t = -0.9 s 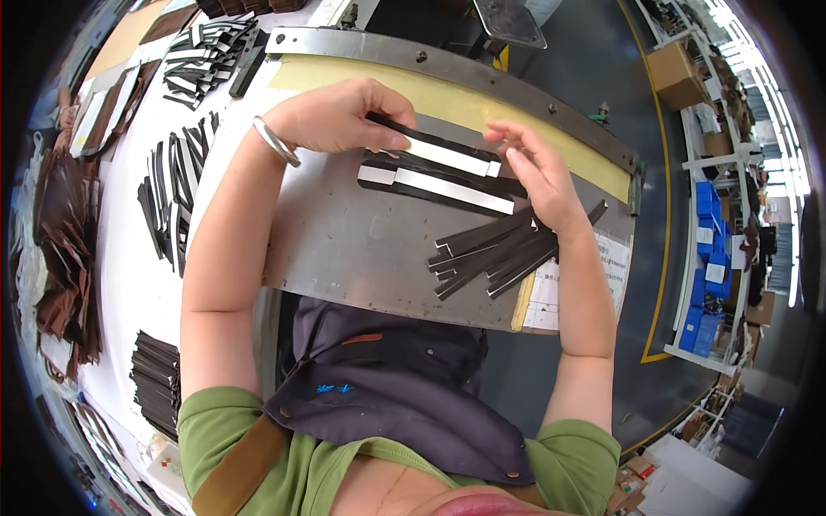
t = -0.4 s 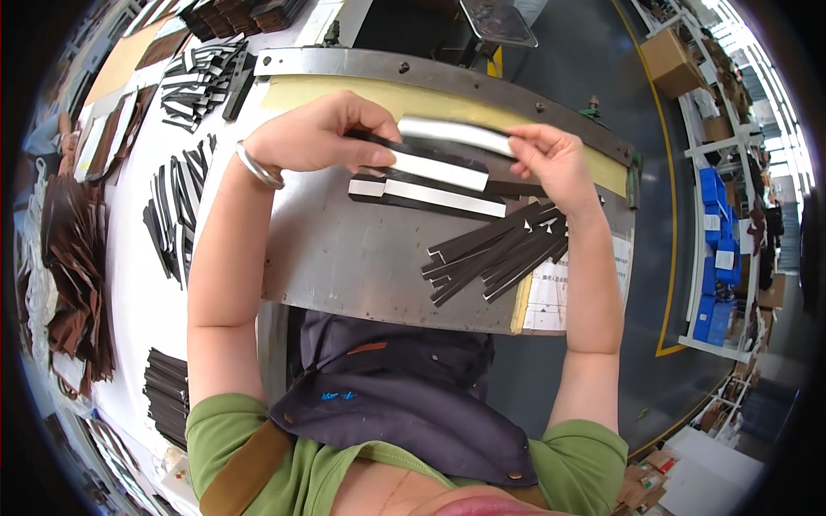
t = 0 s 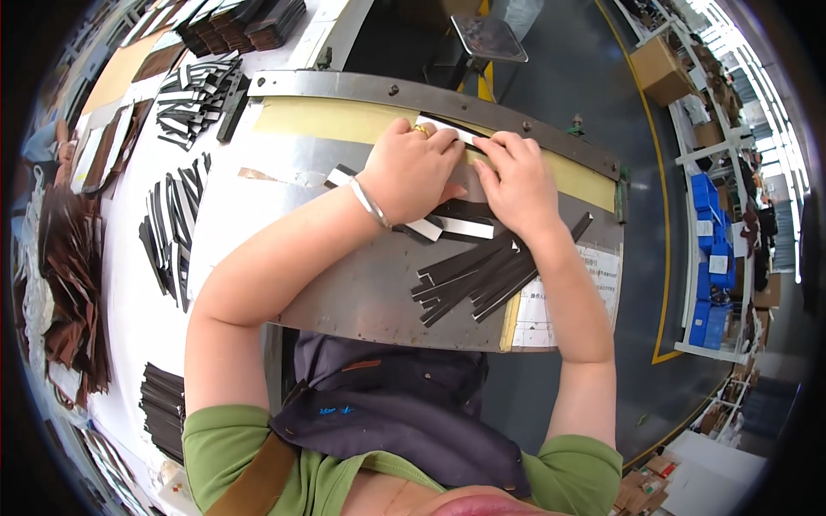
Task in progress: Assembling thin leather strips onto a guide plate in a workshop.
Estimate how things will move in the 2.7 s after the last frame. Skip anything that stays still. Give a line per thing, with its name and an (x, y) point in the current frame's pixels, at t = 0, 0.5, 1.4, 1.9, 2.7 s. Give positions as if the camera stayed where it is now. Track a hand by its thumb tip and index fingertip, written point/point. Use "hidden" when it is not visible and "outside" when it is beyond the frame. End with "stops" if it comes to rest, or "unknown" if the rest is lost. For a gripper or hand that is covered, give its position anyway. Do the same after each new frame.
black leather strip with white backing: (454, 133) (459, 125) (467, 137) (491, 184) (472, 135)
stack of black and white strips: (383, 206) (383, 206) (383, 206) (383, 206) (302, 216)
stack of black and white strips: (436, 224) (436, 224) (436, 224) (436, 224) (308, 205)
left hand: (459, 189)/(458, 148) (465, 179)/(452, 130) (462, 179)/(448, 137) (472, 216)/(487, 187) (446, 221)/(424, 172)
right hand: (480, 165)/(480, 144) (489, 162)/(485, 137) stops

